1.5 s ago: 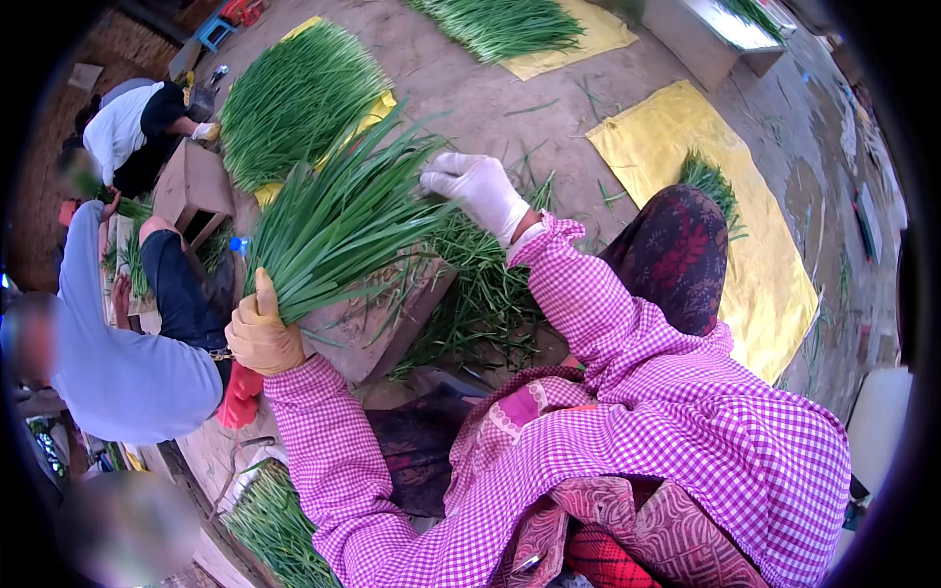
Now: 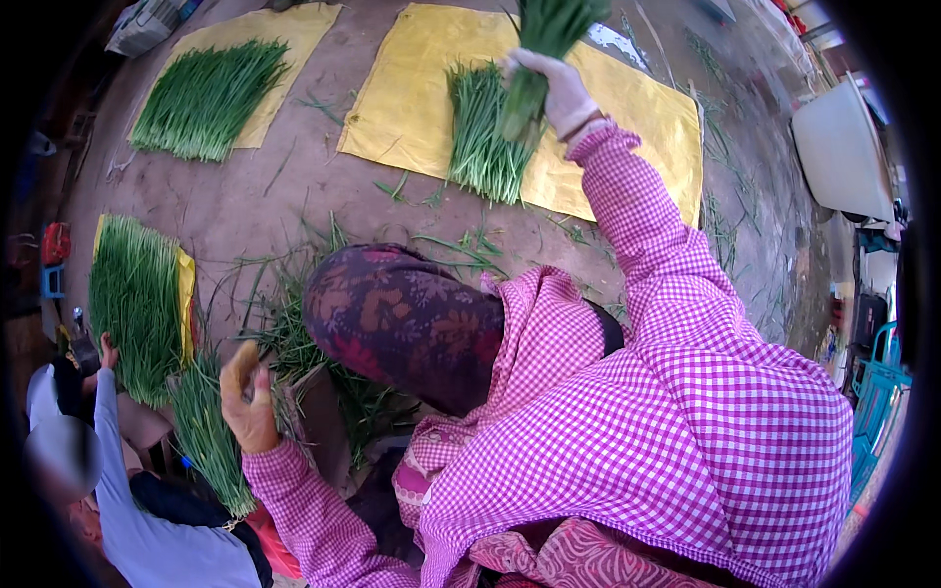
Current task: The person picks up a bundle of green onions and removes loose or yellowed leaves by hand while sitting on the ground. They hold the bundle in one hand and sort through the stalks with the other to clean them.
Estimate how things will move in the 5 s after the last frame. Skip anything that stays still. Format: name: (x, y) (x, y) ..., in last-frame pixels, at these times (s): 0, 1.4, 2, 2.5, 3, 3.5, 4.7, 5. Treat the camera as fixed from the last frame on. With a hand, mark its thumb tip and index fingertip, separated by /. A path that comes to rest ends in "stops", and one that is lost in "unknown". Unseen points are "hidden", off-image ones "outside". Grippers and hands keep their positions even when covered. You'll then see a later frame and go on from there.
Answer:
bundle of green onions: (541, 51) (520, 142) stops
left hand: (262, 374)/(244, 349) (236, 491)/(225, 485) (257, 475)/(250, 464) (248, 482)/(244, 474) (247, 491)/(243, 484) (253, 492)/(253, 486) stops
right hand: (523, 54)/(510, 59) (295, 137)/(298, 145) (417, 151)/(404, 152) (531, 175)/(539, 170) (549, 147)/(547, 150) (543, 187)/(548, 176) (539, 186)/(552, 182) (548, 174)/(557, 172)

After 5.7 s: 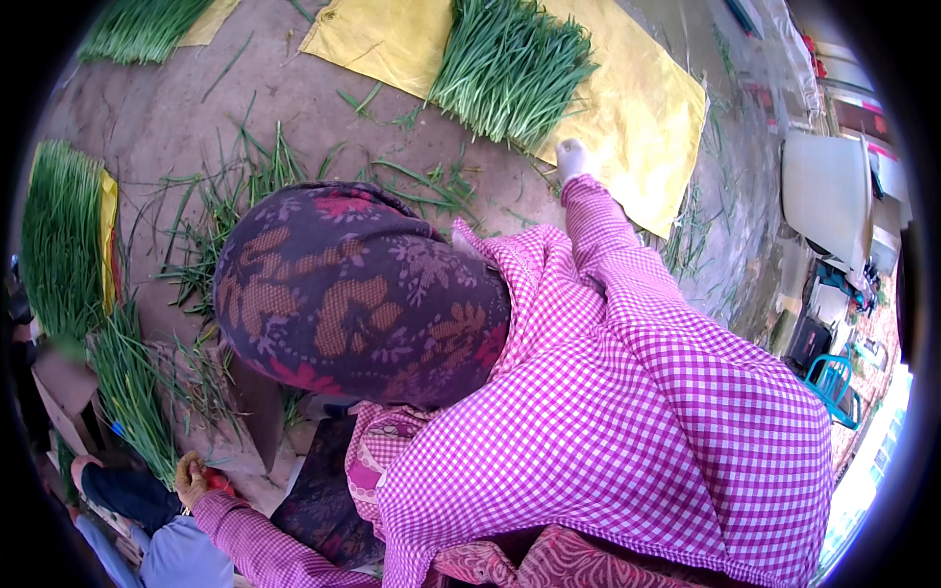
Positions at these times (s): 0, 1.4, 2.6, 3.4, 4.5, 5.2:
large bundle of green onions: (132, 390) (145, 365) (158, 364) (170, 364) (176, 368) (172, 415)
left hand: (192, 460)/(190, 453) (177, 432)/(148, 437) (193, 383)/(198, 410) (216, 387)/(212, 377) (226, 389)/(225, 382) (213, 423)/(205, 423)
right hand: (556, 143)/(562, 149) (171, 237)/(179, 221) (199, 374)/(200, 350) (203, 387)/(207, 388) (229, 394)/(211, 381) (189, 353)/(189, 352)

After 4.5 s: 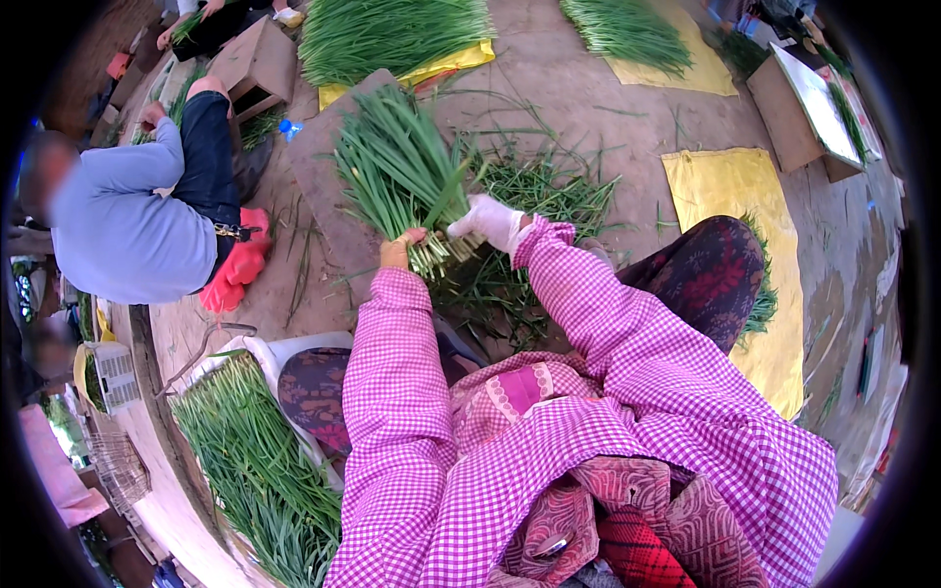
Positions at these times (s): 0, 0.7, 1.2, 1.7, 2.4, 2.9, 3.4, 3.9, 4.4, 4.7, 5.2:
large bundle of green onions: (407, 173) (355, 182) (199, 172) (212, 155) (355, 64) (342, 127) (291, 147) (272, 204) (325, 152) (350, 181) (326, 192)
small bunch of green onions: hidden (471, 126) (446, 90) (351, 116) (327, 121) stops
left hand: (416, 232)/(419, 228) (381, 228)/(370, 221) (243, 200)/(251, 197) (252, 191)/(261, 188) (391, 183)/(342, 144) (397, 172)/(361, 143) (346, 152)/(327, 132) (234, 173)/(235, 155) (350, 136)/(340, 129) (329, 148)/(341, 149) (271, 158)/(277, 155)
right hand: (449, 233)/(440, 211) (481, 181)/(476, 181) (430, 145)/(427, 140) (310, 165)/(314, 172) (334, 58)/(326, 55) (351, 175)/(355, 153) (378, 153)/(383, 129) (509, 218)/(494, 197) (404, 238)/(408, 180) (434, 205)/(423, 186) (461, 184)/(462, 191)

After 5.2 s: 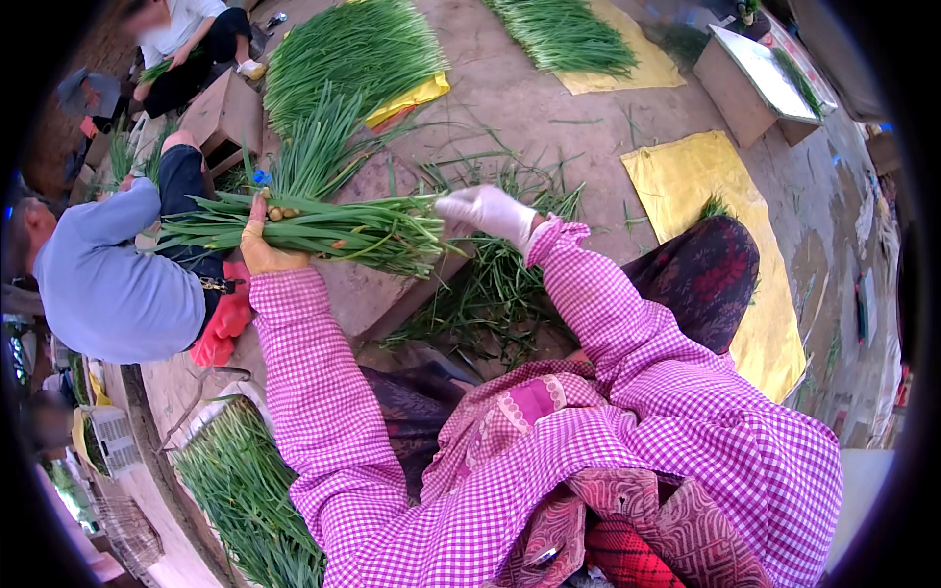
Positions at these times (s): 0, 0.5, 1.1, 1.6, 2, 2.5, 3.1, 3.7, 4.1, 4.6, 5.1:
left hand: (258, 198)/(263, 195) (275, 196)/(286, 189) (252, 211)/(265, 199) (284, 203)/(285, 189) (233, 210)/(231, 194) (238, 206)/(242, 194) (233, 214)/(247, 208) (236, 215)/(251, 206) (238, 211)/(254, 204) (261, 196)/(280, 190) (235, 208)/(249, 199)
right hand: (436, 207)/(439, 216) (462, 165)/(444, 170) (441, 205)/(442, 202) (440, 192)/(429, 197) (477, 181)/(469, 187) (416, 246)/(421, 220) (437, 200)/(440, 175) (508, 187)/(514, 179) (449, 208)/(448, 207) (418, 225)/(425, 213) (521, 191)/(528, 187)

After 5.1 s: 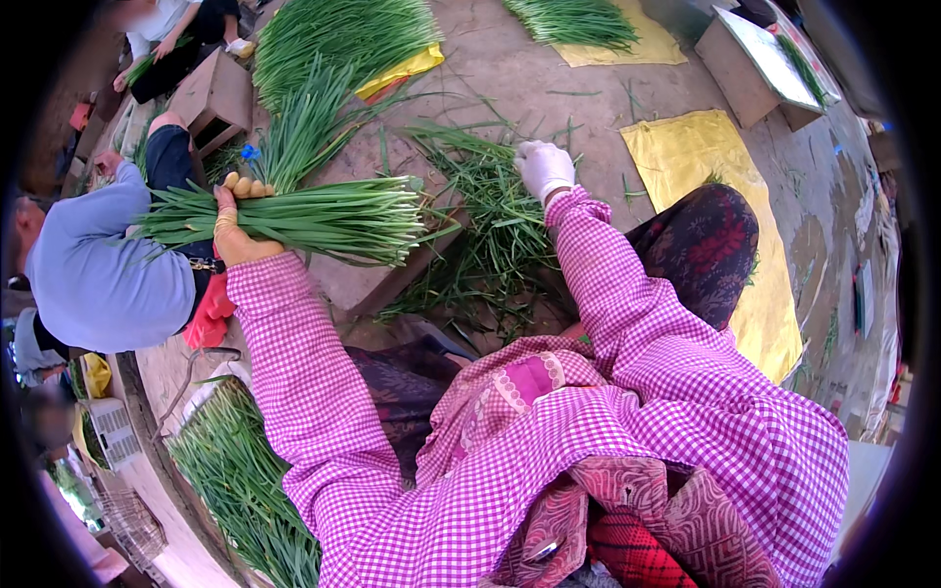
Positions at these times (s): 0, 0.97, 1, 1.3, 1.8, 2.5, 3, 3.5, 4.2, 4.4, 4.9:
large bundle of green onions: (294, 218) (295, 199) (294, 194) (266, 182) (288, 172) (282, 172) (269, 172) (273, 164) stops
left hand: (216, 186)/(231, 176) (232, 188)/(239, 178) (227, 193)/(233, 181) (198, 209)/(202, 199) (219, 197)/(228, 182) (217, 208)/(224, 187) (203, 217)/(208, 197) (206, 216)/(210, 197) (211, 211)/(214, 192) (211, 201)/(214, 184) (204, 204)/(209, 188)
right hand: (514, 160)/(521, 156) (412, 209)/(397, 205) (411, 212)/(397, 210) (449, 285)/(450, 280) (412, 180)/(402, 179) (408, 178)/(405, 179) (442, 184)/(445, 183) (461, 168)/(451, 173) (438, 119)/(415, 134) (389, 154)/(376, 156) (461, 145)/(448, 148)

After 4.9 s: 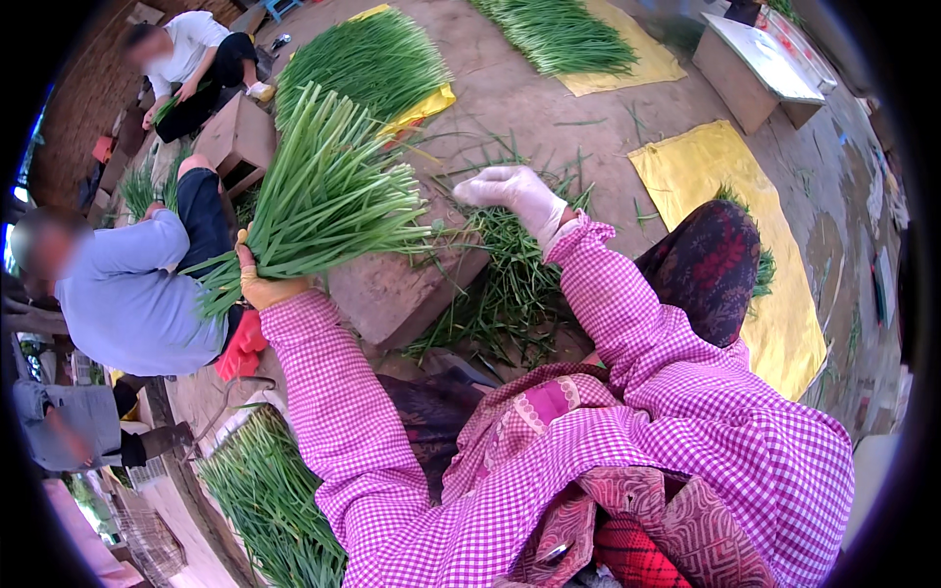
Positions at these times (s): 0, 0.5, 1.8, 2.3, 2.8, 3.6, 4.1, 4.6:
large bundle of green onions: (306, 206) (310, 213) (335, 231) (351, 228) (323, 228) (329, 224) (342, 229) (314, 222)
left hand: (239, 245)/(243, 230) (238, 248)/(242, 231) (285, 214)/(291, 204) (298, 209)/(310, 203) (251, 242)/(258, 226) (263, 235)/(271, 220) (272, 222)/(283, 210) (250, 247)/(256, 230)
right hand: (473, 187)/(462, 191) (463, 183)/(450, 188) (421, 196)/(406, 186) (467, 201)/(463, 209) (457, 205)/(448, 180) (432, 217)/(425, 207) (441, 214)/(423, 219) (512, 196)/(504, 210)

